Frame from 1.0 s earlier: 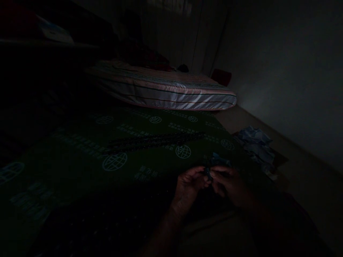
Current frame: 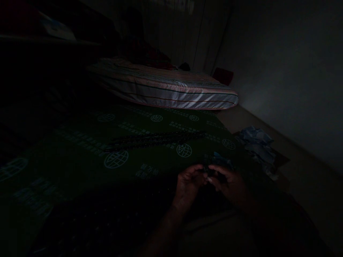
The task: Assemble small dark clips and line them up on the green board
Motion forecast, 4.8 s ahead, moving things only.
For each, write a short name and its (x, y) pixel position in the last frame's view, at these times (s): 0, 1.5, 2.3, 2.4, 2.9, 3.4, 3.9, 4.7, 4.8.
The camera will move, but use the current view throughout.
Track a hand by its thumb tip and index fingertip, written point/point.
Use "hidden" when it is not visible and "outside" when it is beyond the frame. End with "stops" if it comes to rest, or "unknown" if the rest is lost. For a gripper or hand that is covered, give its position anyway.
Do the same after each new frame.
small black keycap: (206, 170) (221, 148) (207, 136) stops
left hand: (208, 175)/(205, 168) (205, 171)/(204, 169) (209, 175)/(207, 172) (209, 176)/(207, 172) (209, 178)/(208, 173) stops
right hand: (210, 179)/(207, 170) (220, 147)/(219, 145) (205, 137)/(206, 137) (205, 137)/(207, 137) (206, 137)/(207, 138) (206, 136)/(207, 137) (206, 139)/(207, 137) (207, 135)/(209, 135) (210, 132)/(211, 133)

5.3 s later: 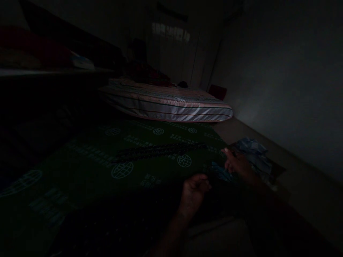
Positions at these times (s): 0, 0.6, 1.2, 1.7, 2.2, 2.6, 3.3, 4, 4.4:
wire keycap puller with black handle: (232, 153) (262, 222) outside outside outside outside outside outside outside
left hand: (210, 181)/(210, 180) (175, 208)/(180, 200) outside/(52, 244) outside/(47, 256) outside outside outside outside outside
right hand: (224, 149)/(220, 154) (245, 208)/(242, 214) outside outside outside outside outside outside outside

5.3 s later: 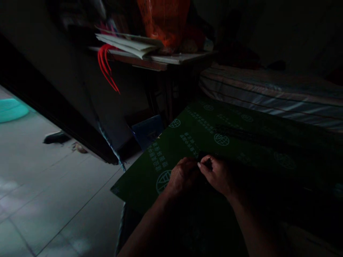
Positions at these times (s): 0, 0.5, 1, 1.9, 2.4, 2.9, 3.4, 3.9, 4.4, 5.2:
wire keycap puller with black handle: (208, 164) (203, 159) (203, 157) (208, 159) (216, 158) (219, 159) (221, 158) (226, 157) (225, 161) (224, 163)
left hand: (197, 171)/(201, 169) (196, 165)/(196, 164) (196, 165)/(197, 163) (199, 166)/(200, 163) (199, 169)/(201, 166) (202, 169)/(201, 167) (200, 165)/(202, 165) (207, 158)/(211, 161) (207, 160)/(213, 163) (205, 163)/(207, 169)
right hand: (198, 164)/(199, 166) (196, 158)/(196, 159) (197, 156)/(197, 158) (203, 157)/(200, 160) (208, 154)/(207, 162) (223, 149)/(219, 156) (226, 149)/(221, 153) (220, 152)/(214, 147) (214, 159)/(213, 156) (211, 163)/(211, 154)

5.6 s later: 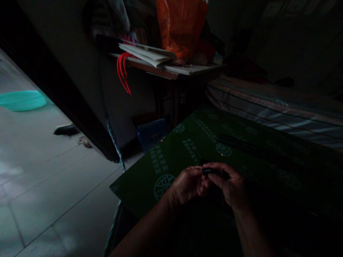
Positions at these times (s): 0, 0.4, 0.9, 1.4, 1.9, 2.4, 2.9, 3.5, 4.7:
wire keycap puller with black handle: (224, 175) (224, 175) (224, 175) (224, 175) (224, 176) (224, 176) (223, 176) (223, 175) (221, 169)
small black keycap: (206, 171) (206, 172) (206, 172) (206, 172) (207, 172) (207, 171) (206, 172) (207, 171) (212, 160)
left hand: (204, 171)/(205, 176) (203, 171)/(205, 175) (204, 171)/(204, 177) (203, 171)/(204, 177) (205, 172)/(208, 176) (206, 172)/(211, 177) (204, 171)/(209, 176) (204, 168)/(207, 176) (213, 165)/(213, 162)
right hand: (210, 175)/(210, 168) (209, 177)/(210, 169) (209, 177)/(210, 169) (209, 177)/(210, 169) (210, 174)/(208, 167) (211, 175)/(208, 167) (209, 176)/(209, 169) (209, 176)/(211, 169) (217, 165)/(208, 159)

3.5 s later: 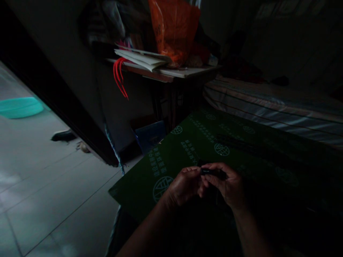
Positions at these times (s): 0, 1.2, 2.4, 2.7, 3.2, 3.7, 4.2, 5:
wire keycap puller with black handle: (221, 175) (219, 169) (219, 148) (219, 146) (218, 146) (221, 145) (226, 146) (241, 165)
small black keycap: (205, 171) (210, 161) (214, 144) (213, 143) (212, 143) (214, 143) (216, 142) hidden
left hand: (201, 169)/(205, 177) (211, 166)/(211, 163) (196, 155)/(198, 155) (196, 157)/(199, 156) (196, 158)/(198, 156) (196, 157)/(198, 156) (196, 156)/(198, 155) (196, 160)/(197, 159)
right hand: (207, 176)/(209, 170) (215, 165)/(206, 160) (216, 148)/(214, 147) (215, 147)/(213, 144) (214, 147)/(213, 144) (216, 147)/(215, 143) (220, 147)/(218, 144) (229, 160)/(226, 163)

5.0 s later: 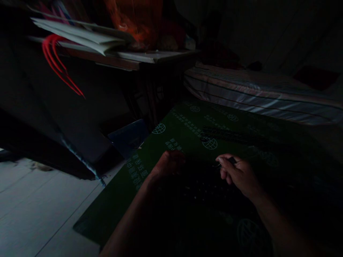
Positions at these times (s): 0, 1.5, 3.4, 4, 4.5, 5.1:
wire keycap puller with black handle: (232, 161) (203, 178) (209, 169) (210, 174) (208, 173) (219, 150)
small black keycap: hidden hidden hidden (195, 169) (197, 163) (211, 148)
left hand: (185, 162)/(186, 160) (195, 170)/(196, 167) unknown
right hand: (219, 158)/(216, 161) (191, 178)/(193, 184) (200, 165)/(195, 165) (204, 174)/(199, 173) (202, 171)/(196, 173) (212, 151)/(210, 148)

